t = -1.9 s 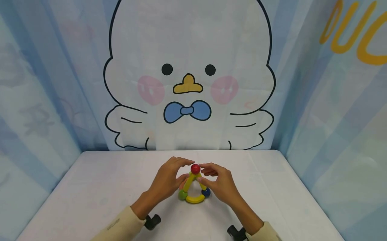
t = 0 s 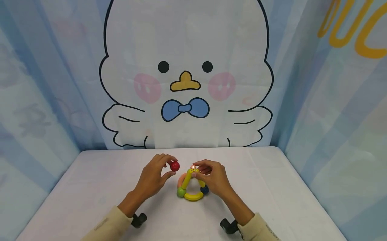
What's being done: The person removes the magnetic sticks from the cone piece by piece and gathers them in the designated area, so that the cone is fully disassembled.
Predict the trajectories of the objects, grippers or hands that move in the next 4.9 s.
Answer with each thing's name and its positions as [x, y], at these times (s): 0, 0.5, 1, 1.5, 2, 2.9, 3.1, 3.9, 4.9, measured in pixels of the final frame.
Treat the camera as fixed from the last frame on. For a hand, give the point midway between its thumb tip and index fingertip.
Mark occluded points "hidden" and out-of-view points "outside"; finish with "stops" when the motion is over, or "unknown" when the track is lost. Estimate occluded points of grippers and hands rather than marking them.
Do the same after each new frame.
red magnetic ball: [175, 166] [158, 169] [143, 169] [133, 169] stops
left hand: [177, 167] [161, 170] [145, 169] [136, 171] [135, 173] [139, 167] [146, 167] [185, 175] [191, 174]

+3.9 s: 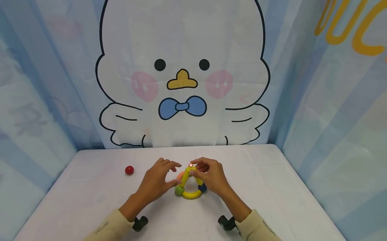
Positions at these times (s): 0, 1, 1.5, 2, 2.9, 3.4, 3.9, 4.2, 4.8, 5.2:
straight yellow magnetic stick: [184, 178] [183, 177] [181, 177] [177, 180] [167, 187] [170, 191] [174, 192] stops
left hand: [183, 173] [188, 172] [185, 172] [178, 174] [162, 186] [161, 192] [165, 189] [176, 176] [191, 167] [192, 170]

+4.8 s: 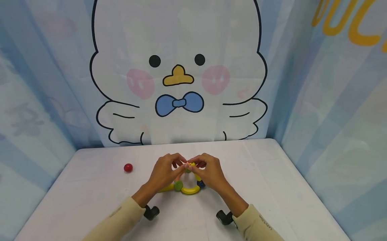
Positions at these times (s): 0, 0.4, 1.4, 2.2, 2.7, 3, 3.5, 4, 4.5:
straight pink magnetic stick: [187, 165] [186, 167] [190, 179] stops
straight yellow magnetic stick: [197, 174] [198, 172] [199, 172] [206, 173] [213, 175] [217, 179] [217, 184] stops
left hand: [189, 164] [190, 167] [193, 185] [194, 186] [194, 186] [193, 186] [193, 186] [184, 182] [169, 185]
right hand: [190, 164] [193, 163] [194, 164] [205, 166] [217, 171] [223, 176] [224, 184] [215, 179] [198, 178]

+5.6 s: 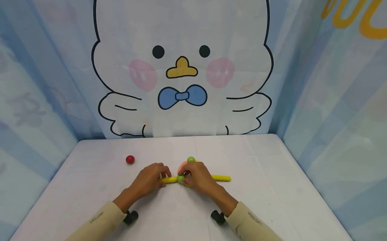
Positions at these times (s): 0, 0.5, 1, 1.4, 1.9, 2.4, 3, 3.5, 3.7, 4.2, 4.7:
straight yellow magnetic stick: [167, 180] [165, 182] [155, 184] [148, 184] [137, 184] [132, 185] [129, 186] [126, 187] stops
left hand: [170, 181] [167, 183] [156, 184] [148, 184] [137, 185] [133, 185] [146, 180] [167, 177] [175, 177] [189, 178] [195, 180]
right hand: [182, 178] [182, 178] [182, 178] [182, 178] [182, 178] [182, 178] [182, 174] [188, 162] [192, 158] stops

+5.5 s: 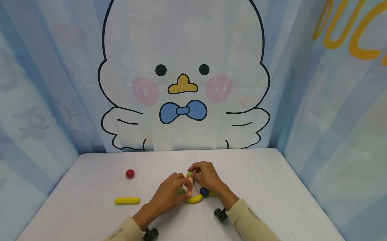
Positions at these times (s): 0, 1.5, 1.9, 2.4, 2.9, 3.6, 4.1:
straight pink magnetic stick: [190, 187] [179, 180] [178, 181] [175, 182] [163, 190] [139, 203] [123, 211]
left hand: [192, 191] [178, 181] [177, 182] [173, 183] [163, 192] [139, 204] [124, 211]

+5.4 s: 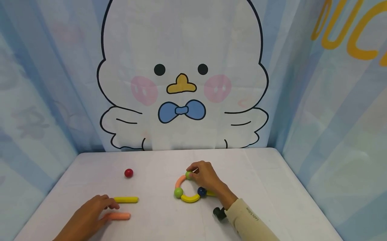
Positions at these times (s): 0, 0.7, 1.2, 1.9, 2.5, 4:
straight yellow magnetic stick: [212, 193] [212, 193] [212, 193] [212, 193] [217, 194] [229, 196]
left hand: [120, 213] [147, 205] [176, 200] [201, 193] [205, 191] [206, 191]
right hand: [189, 173] [192, 169] [197, 171] [211, 181] [215, 192] [228, 195]

